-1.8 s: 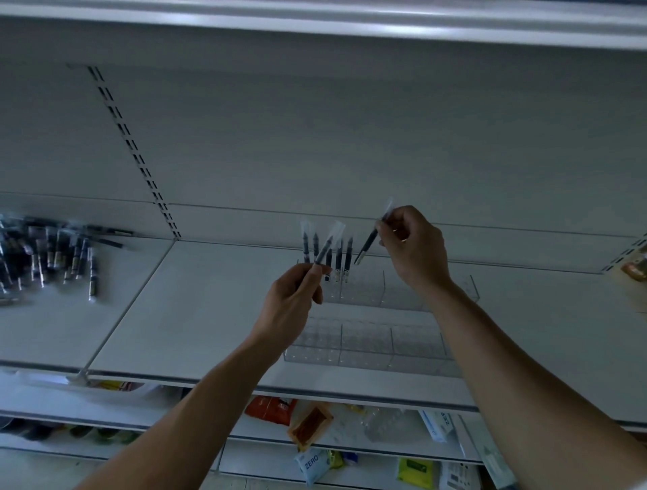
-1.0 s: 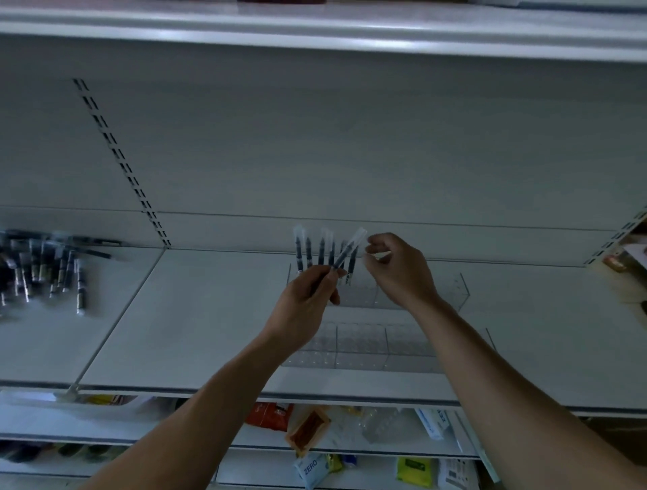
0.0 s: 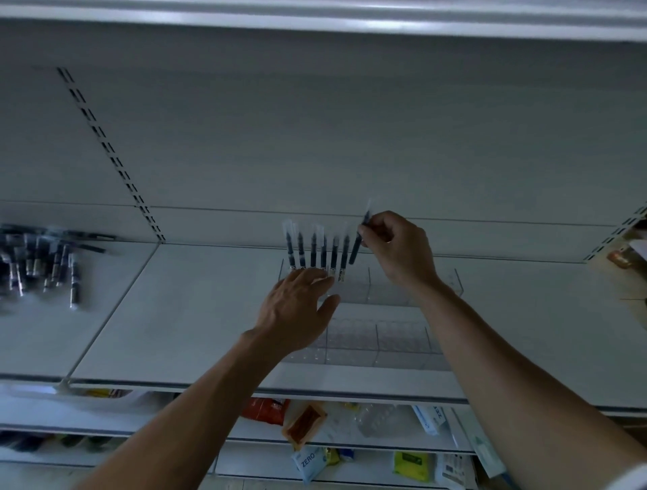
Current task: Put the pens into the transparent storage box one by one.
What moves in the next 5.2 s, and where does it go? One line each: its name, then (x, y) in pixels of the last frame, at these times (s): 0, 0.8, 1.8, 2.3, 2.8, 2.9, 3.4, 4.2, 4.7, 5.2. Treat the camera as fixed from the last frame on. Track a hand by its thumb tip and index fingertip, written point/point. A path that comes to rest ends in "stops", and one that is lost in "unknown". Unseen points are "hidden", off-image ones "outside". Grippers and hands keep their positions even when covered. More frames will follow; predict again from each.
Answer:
black pen with clear cap: (358, 241) (354, 259) hidden hidden hidden hidden hidden hidden (356, 255) (356, 255)
black pen with clear cap: (75, 281) (75, 281) (75, 281) (75, 281) (79, 271) (92, 273) (117, 263) (113, 263) (111, 260) (214, 269)
black pen with clear cap: hidden hidden hidden hidden hidden hidden hidden hidden outside (157, 248)
black pen with clear cap: hidden hidden hidden hidden hidden hidden hidden hidden (6, 255) (162, 251)
left hand: (337, 289)/(333, 267) (338, 291)/(335, 267) (102, 353)/(115, 328) outside (32, 269)/(27, 239) (46, 268)/(44, 244) (61, 292)/(73, 276) (21, 274)/(35, 255) (11, 281)/(18, 265) (149, 279)/(166, 258)
right hand: (362, 225)/(365, 231) (352, 249)/(359, 254) (307, 264)/(312, 271) (62, 303)/(90, 290) (77, 279)/(93, 276) (84, 283)/(99, 282) (109, 288)/(115, 290) (106, 288)/(113, 289) (103, 286)/(105, 284) (197, 285)/(196, 291)

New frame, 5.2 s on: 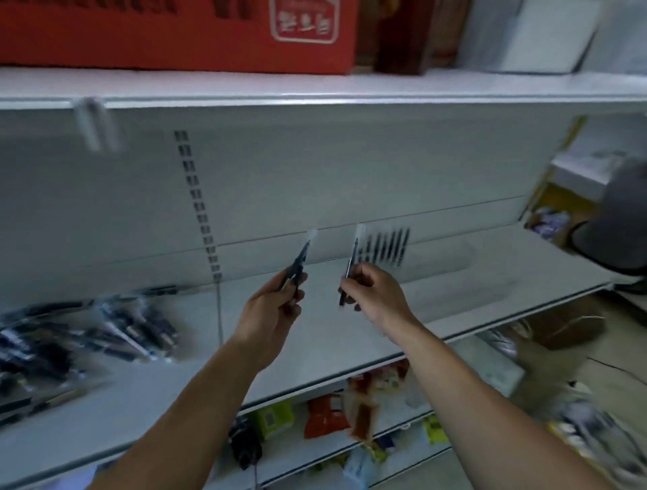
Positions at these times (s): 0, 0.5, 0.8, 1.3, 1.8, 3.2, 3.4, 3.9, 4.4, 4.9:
black pen with clear cap: (351, 264) (439, 226) (421, 230) (405, 246) stops
black pen with clear cap: (299, 261) (350, 249) (363, 251) (370, 250) (399, 243) (410, 243) stops
black pen with clear cap: (297, 264) (368, 249) (385, 249) (390, 247) (417, 241) (427, 235) (437, 237) (433, 222) (430, 227) (417, 242)
left hand: (292, 289)/(301, 269) (379, 271)/(378, 249) (402, 271)/(395, 249) (402, 270)/(401, 247) (423, 265)/(425, 243) (433, 249)/(436, 243) (440, 252)/(449, 243) (432, 266)/(410, 251) stops
right hand: (340, 280)/(343, 284) (438, 227)/(437, 226) (422, 227)/(422, 233) (410, 242)/(411, 247) (437, 236)/(429, 237) (434, 231)/(425, 229) (446, 226)/(437, 233) (437, 213)/(437, 218) (432, 219)/(433, 224) (418, 236)/(424, 240)

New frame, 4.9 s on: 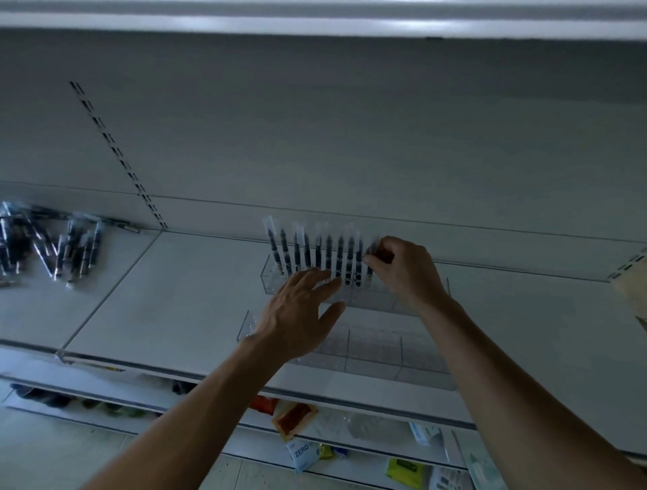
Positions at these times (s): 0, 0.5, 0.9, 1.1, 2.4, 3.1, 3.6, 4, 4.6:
black pen with clear cap: hidden hidden hidden hidden (112, 250) (112, 256) (139, 262) (154, 278) (309, 270)
left hand: (343, 299)/(340, 269) (302, 305)/(298, 268) (99, 343)/(111, 310) (67, 338)/(77, 309) (62, 264)/(72, 254) (55, 246)/(70, 236) (121, 260)/(116, 241) (118, 256)/(128, 251) (234, 260)/(245, 255)
right hand: (364, 253)/(377, 261) (365, 268)/(374, 269) (329, 278)/(338, 296) (189, 277)/(212, 271) (109, 265)/(116, 254) (108, 264)/(112, 268) (129, 271)/(136, 274) (141, 276)/(152, 280) (304, 279)/(301, 277)

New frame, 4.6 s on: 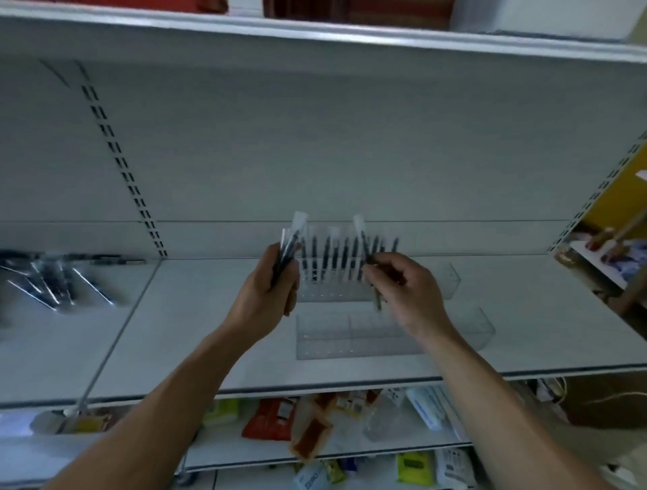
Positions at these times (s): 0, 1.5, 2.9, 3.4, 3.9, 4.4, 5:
black pen with clear cap: (368, 259) (406, 250) stops
black pen with clear cap: (284, 254) (381, 251) (440, 238) (426, 233) (413, 254) (421, 252) (433, 248)
black pen with clear cap: (288, 249) (376, 249) (374, 244) (383, 245) (386, 242) (416, 247) (438, 246)
black pen with clear cap: (290, 250) (407, 240) (405, 241) (416, 240) (418, 236) (450, 241) (429, 243)
left hand: (292, 262)/(299, 257) (389, 261)/(388, 273) (390, 251)/(394, 256) (398, 253)/(404, 254) (400, 253)/(406, 254) (430, 256)/(442, 263) (408, 258)/(417, 256)
right hand: (365, 266)/(364, 264) (403, 250)/(404, 254) (454, 217)/(456, 220) (430, 217)/(432, 221) (412, 245)/(413, 244) (445, 247)/(437, 249) (467, 220)/(461, 228)

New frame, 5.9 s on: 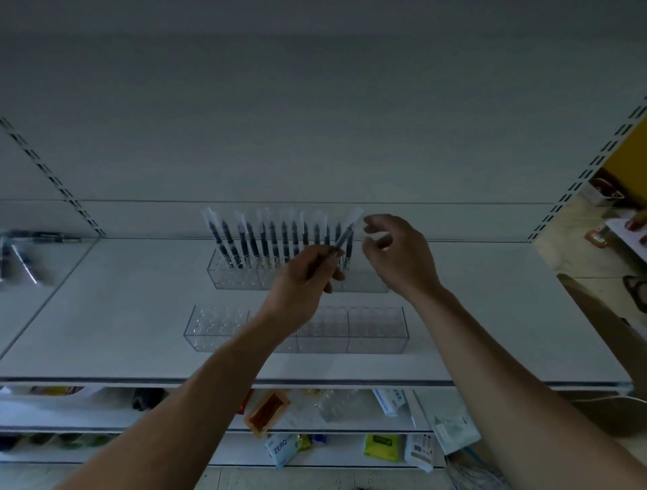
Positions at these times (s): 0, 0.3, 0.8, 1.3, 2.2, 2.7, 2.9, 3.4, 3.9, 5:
black pen with clear cap: (340, 242) (368, 241) (369, 232) (358, 249) stops
black pen with clear cap: (25, 265) (25, 265) (25, 265) (25, 265) (25, 265) (25, 265) (25, 265) (61, 277) (75, 278) (66, 280)
left hand: (330, 259)/(341, 256) (356, 259)/(366, 257) (334, 282)/(329, 259) (336, 282)/(329, 257) outside outside outside (2, 289)/(15, 264) outside outside
right hand: (365, 236)/(362, 220) (365, 241)/(363, 247) (369, 220)/(374, 227) (356, 241)/(359, 241) (120, 293)/(149, 277) outside outside (34, 301)/(33, 296) (40, 301)/(50, 294) (39, 293)/(52, 290)

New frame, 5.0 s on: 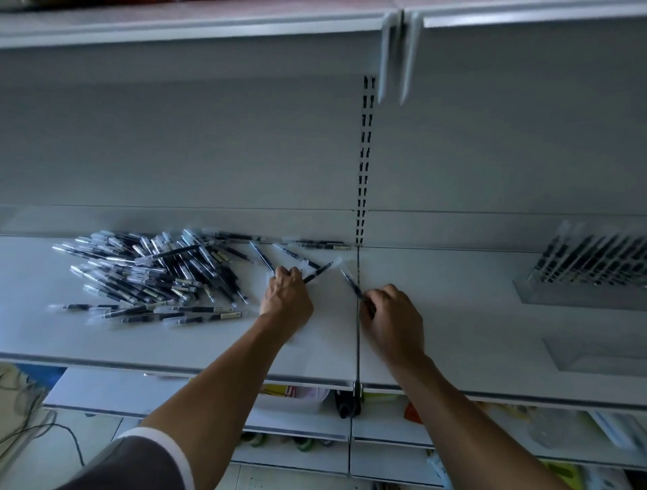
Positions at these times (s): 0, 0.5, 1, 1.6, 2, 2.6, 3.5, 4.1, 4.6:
black pen with clear cap: (355, 287) (402, 271) outside outside outside outside outside outside hidden
black pen with clear cap: hidden (368, 268) outside outside outside outside outside outside hidden
black pen with clear cap: (316, 274) (377, 240) outside outside outside outside outside outside outside
left hand: (292, 292)/(296, 275) (365, 277)/(377, 280) (637, 288)/(643, 311) outside outside outside outside outside outside
right hand: (365, 300)/(366, 297) (406, 288)/(405, 283) outside outside outside outside outside outside outside

